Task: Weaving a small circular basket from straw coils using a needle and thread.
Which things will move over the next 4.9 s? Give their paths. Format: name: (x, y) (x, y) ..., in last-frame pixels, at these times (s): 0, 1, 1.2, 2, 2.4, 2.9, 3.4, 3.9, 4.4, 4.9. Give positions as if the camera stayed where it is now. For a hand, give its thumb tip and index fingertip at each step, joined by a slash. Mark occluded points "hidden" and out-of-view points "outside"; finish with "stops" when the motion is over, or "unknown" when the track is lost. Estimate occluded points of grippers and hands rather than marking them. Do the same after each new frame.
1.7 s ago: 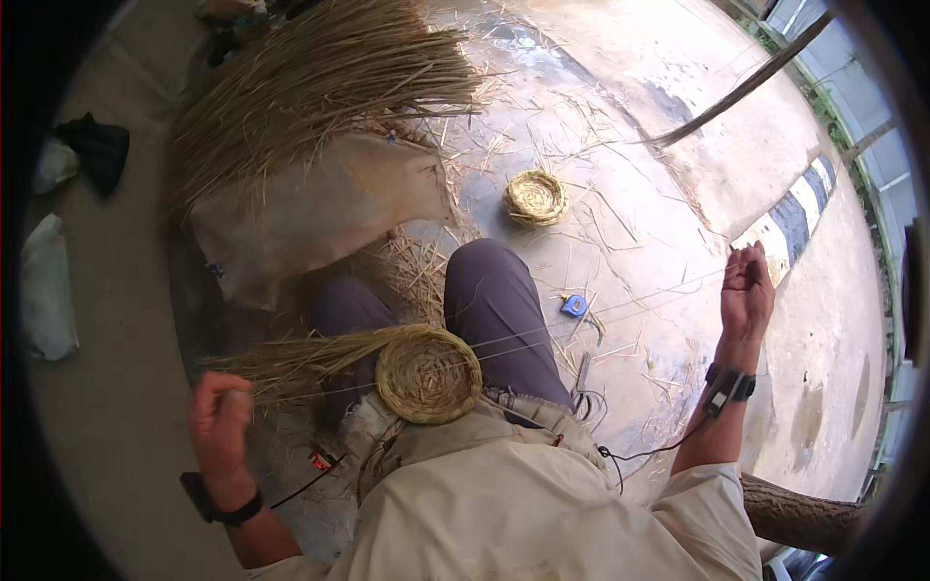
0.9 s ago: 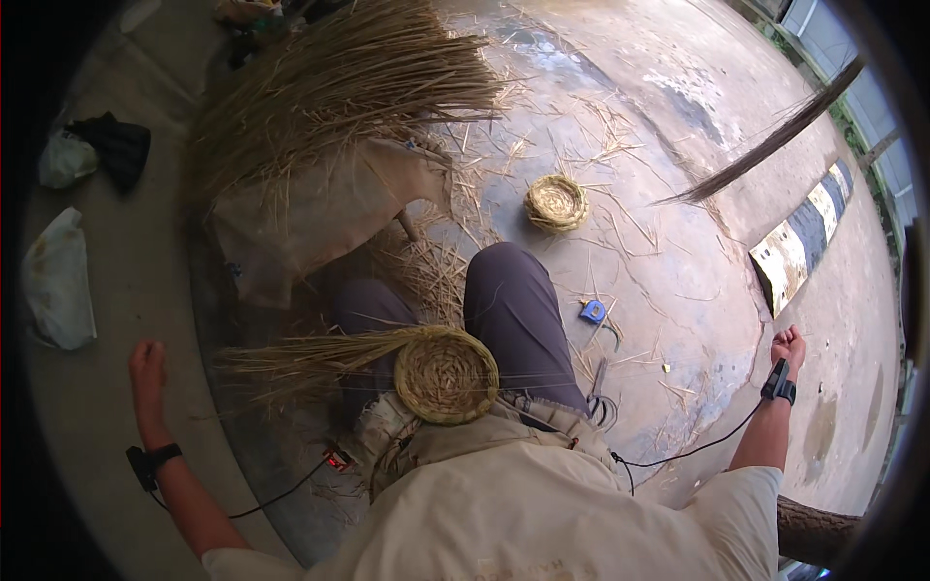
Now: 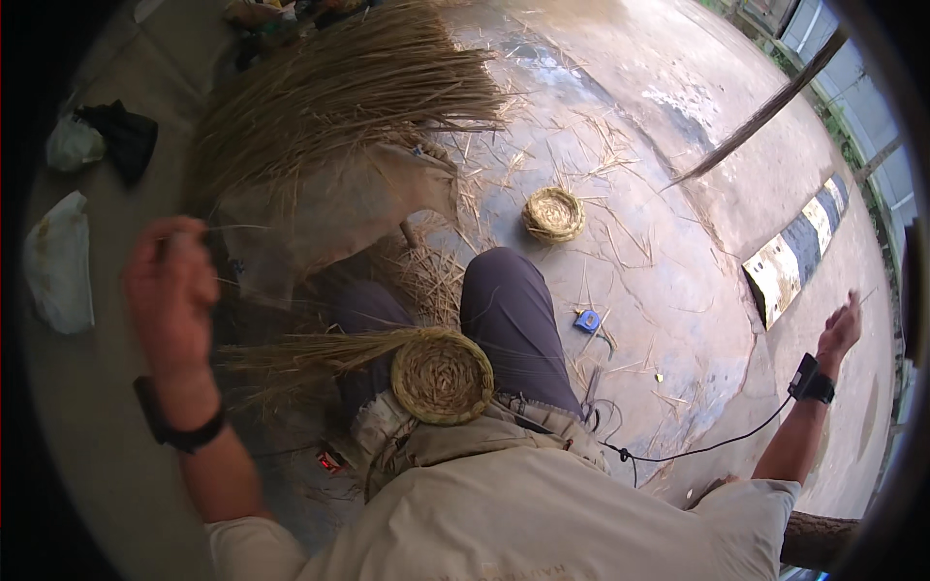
long metal needle: (866, 298) (565, 340) (561, 344) (467, 323) (464, 326) (461, 335) (571, 308) (490, 345) (447, 330) (449, 328)
thin pale thread: (240, 228) (519, 314) (520, 322) (451, 314) (447, 315) (444, 330) (481, 345) (465, 352) (453, 351) (457, 352)
left hand: (185, 238)/(198, 234) (478, 314)/(470, 306) (485, 315)/(472, 310) (422, 296)/(426, 295) (424, 295)/(431, 294) (417, 297)/(426, 297) (416, 312)/(418, 311) (436, 326)/(439, 326) (438, 335)/(441, 331) (439, 337)/(453, 334)
right hand: (854, 291)/(848, 294) (581, 330)/(575, 346) (575, 335)/(568, 348) (482, 328)/(485, 332) (479, 328)/(482, 335) (474, 334)/(479, 340) (555, 317)/(530, 310) (502, 375)/(489, 343) (463, 358)/(443, 317) (481, 362)/(447, 317)

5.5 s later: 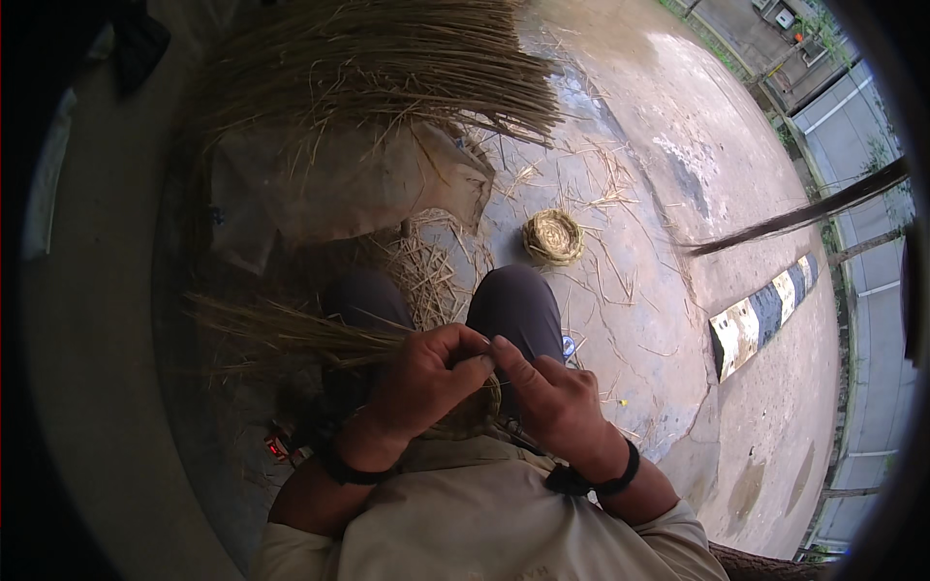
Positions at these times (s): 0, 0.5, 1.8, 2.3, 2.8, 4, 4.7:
thin pale thread: (500, 379) (504, 375) (524, 324) (511, 360) (536, 357) (529, 384) (479, 387)
left hand: (486, 363)/(491, 357) (478, 362)/(479, 354) (471, 349)/(468, 343) (461, 356)/(461, 355) (445, 365)/(444, 361) (454, 379)/(461, 375) (452, 388)/(461, 382)
right hand: (525, 391)/(495, 341) (516, 383)/(512, 360) (659, 367)/(651, 356) (704, 357)/(696, 356) (645, 348)/(641, 362) (748, 413)/(745, 420) (497, 388)/(497, 372)

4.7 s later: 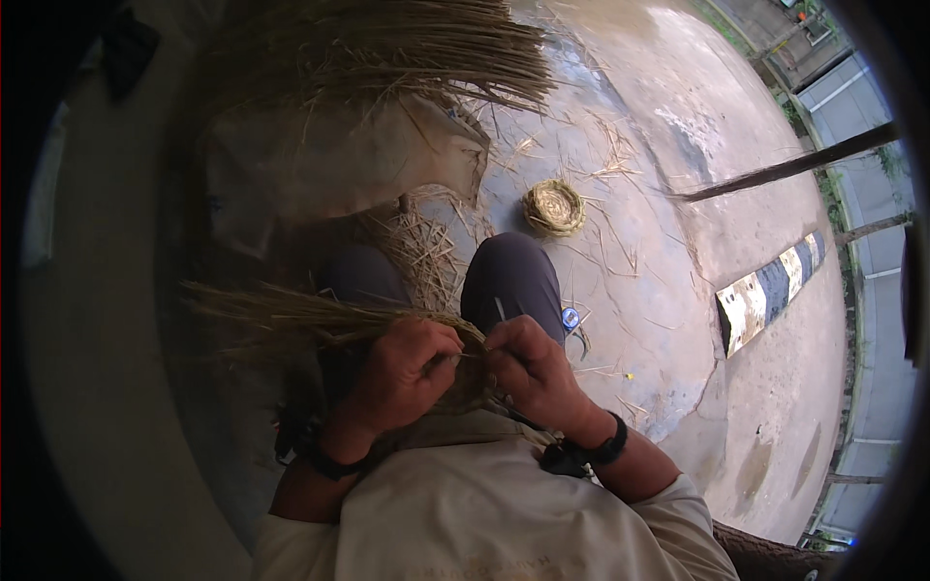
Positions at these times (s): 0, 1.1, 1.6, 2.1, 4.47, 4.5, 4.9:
coiled straw basket with loose straw tail: (464, 370) (464, 370) (464, 370) (464, 370) (459, 407) stops
long metal needle: (500, 309) (468, 351) (504, 313) (503, 317) (591, 295) (587, 298) (520, 301)
left hand: (446, 358)/(455, 351) (453, 364)/(459, 358) (453, 363)/(461, 347) (461, 376)/(465, 367) (430, 358)/(449, 333) (431, 357)/(451, 333) (405, 378)/(410, 347)
right hand: (492, 357)/(492, 340) (480, 369)/(481, 360) (483, 370)/(484, 375) (482, 372)/(484, 376) (545, 314)/(530, 339) (551, 295)/(531, 321) (511, 332)/(502, 358)

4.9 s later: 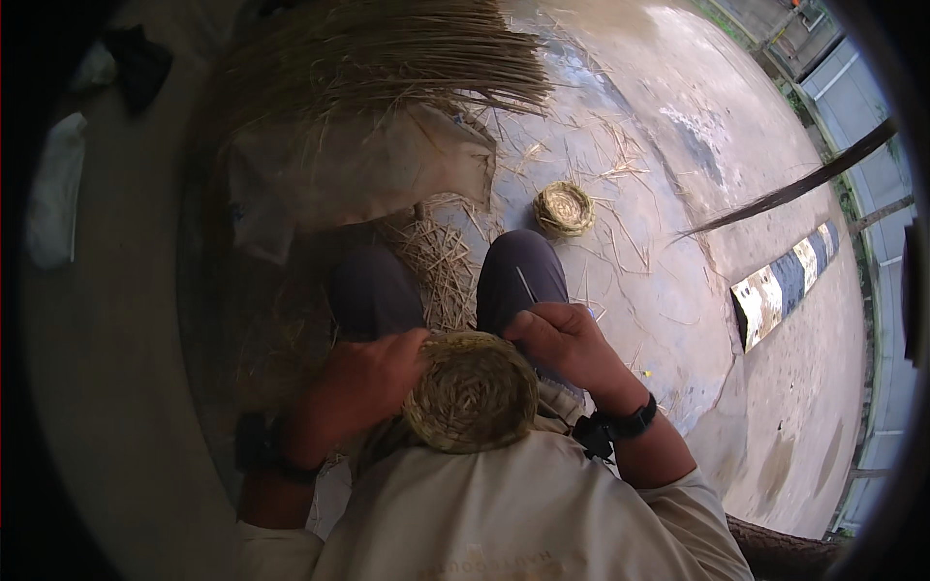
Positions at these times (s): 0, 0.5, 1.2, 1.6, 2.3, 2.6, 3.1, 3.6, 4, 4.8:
coiled straw basket with loose straw tail: (469, 392) (487, 394) (463, 379) (237, 290) (416, 333) (427, 336) (458, 347) (430, 364) (430, 385) (382, 364)
long metal needle: (526, 286) (515, 323) (496, 386) hidden hidden hidden hidden (359, 302) (396, 311) hidden
thin pale thread: hidden hidden (526, 292) (446, 309) (547, 331) (546, 336) hidden hidden hidden (488, 356)
left hand: (419, 364)/(424, 335) (442, 365)/(445, 336) (406, 349)/(400, 339) (197, 296)/(193, 303) (359, 323)/(349, 305) (372, 326)/(365, 311) (403, 352)/(390, 334) (389, 363)/(380, 345) (402, 384)/(406, 353) (337, 349)/(338, 334)
right hand: (519, 316)/(512, 344) (562, 215)/(531, 229) (540, 393)/(521, 385) (757, 294)/(757, 304) (433, 371)/(430, 356) (435, 366)/(435, 351) (423, 361)/(430, 353) (462, 388)/(458, 378) (440, 369)/(447, 361) (602, 194)/(595, 221)

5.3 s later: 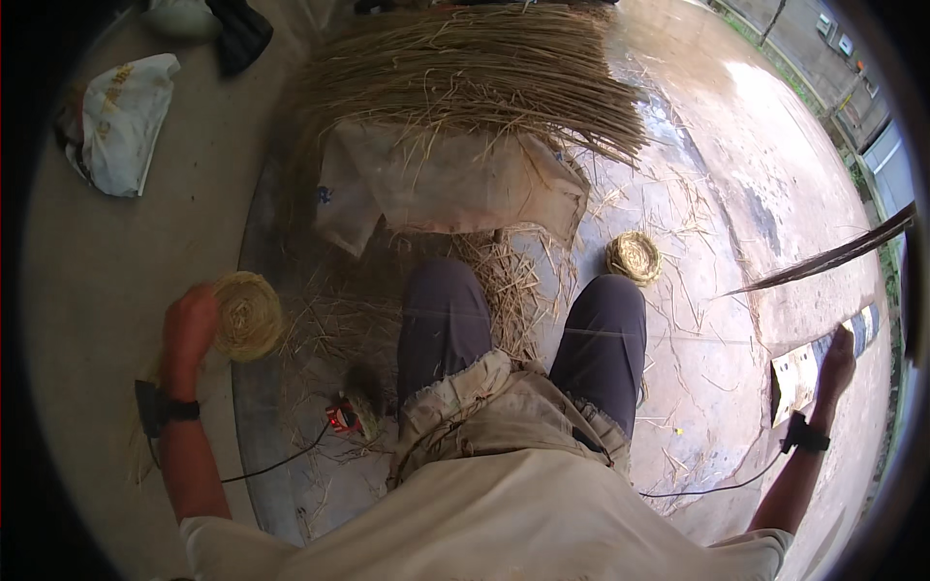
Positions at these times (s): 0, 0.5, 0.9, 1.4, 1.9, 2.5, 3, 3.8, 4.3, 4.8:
coiled straw basket with loose straw tail: (243, 315) (435, 378) (478, 399) (473, 393) (475, 393) (466, 400) (485, 403) (431, 361) (278, 319) (264, 304)
long metal needle: hidden hidden (504, 299) (524, 345) (527, 239) (557, 354) hidden hidden hidden hidden
thin pale thread: (523, 324) (602, 323) hidden hidden hidden (545, 368) (564, 361) (591, 350) (481, 344) (504, 344)
left hand: (206, 300)/(207, 299) (391, 345)/(390, 340) (445, 364)/(446, 357) (439, 363)/(434, 362) (449, 364)/(443, 363) (429, 383)/(427, 360) (454, 383)/(454, 358) (383, 346)/(373, 343) (239, 320)/(238, 327) (230, 318)/(232, 326)
right hand: (842, 329)/(838, 332) (713, 337)/(702, 323) (514, 346)/(514, 309) (540, 344)/(540, 356) (526, 249)/(510, 271) (570, 364)/(575, 366) (514, 335)/(495, 323) (682, 332)/(669, 323) (816, 369)/(811, 368) (800, 359)/(799, 349)

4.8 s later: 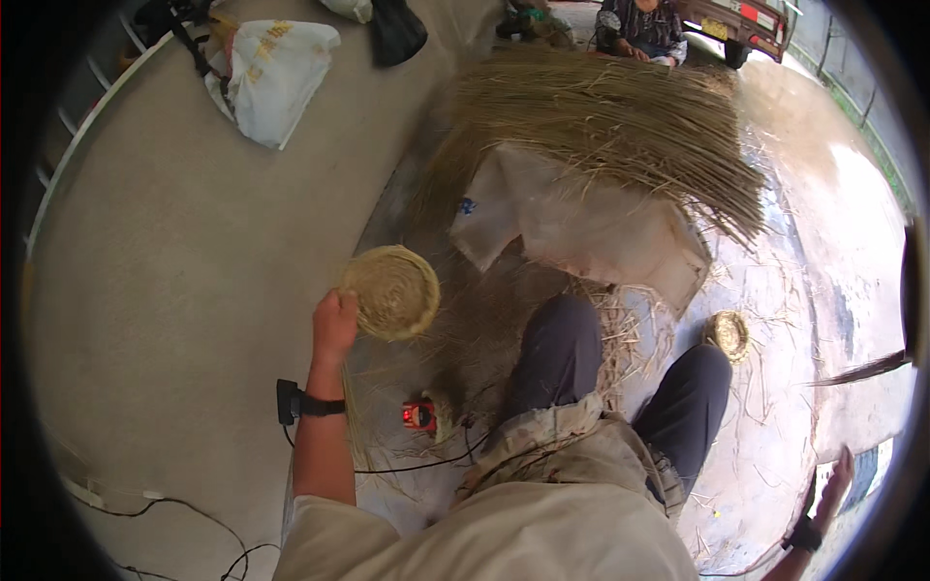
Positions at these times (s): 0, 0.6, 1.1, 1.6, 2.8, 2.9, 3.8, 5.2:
coiled straw basket with loose straw tail: (389, 292) (590, 386) (602, 385) (588, 378) (552, 362) (464, 309) (569, 425) (571, 429)
long metal needle: hidden hidden hidden (566, 391) hidden hidden (639, 391) hidden
thin pale thread: (596, 389) (694, 398) (693, 399) (698, 400) (651, 369) (645, 365) hidden hidden
left hand: (353, 295)/(350, 302) (543, 370)/(541, 356) (557, 372)/(552, 354) (541, 367)/(538, 344) (497, 343)/(502, 334) (422, 297)/(420, 293) (545, 393)/(547, 381) (549, 404)/(583, 365)
right hand: (845, 460)/(847, 450) (579, 422)/(587, 411) (584, 421)/(589, 414) (586, 438)/(578, 423) (717, 409)/(710, 390) (759, 419)/(757, 402) (642, 415)/(646, 376) (613, 378)/(610, 368)

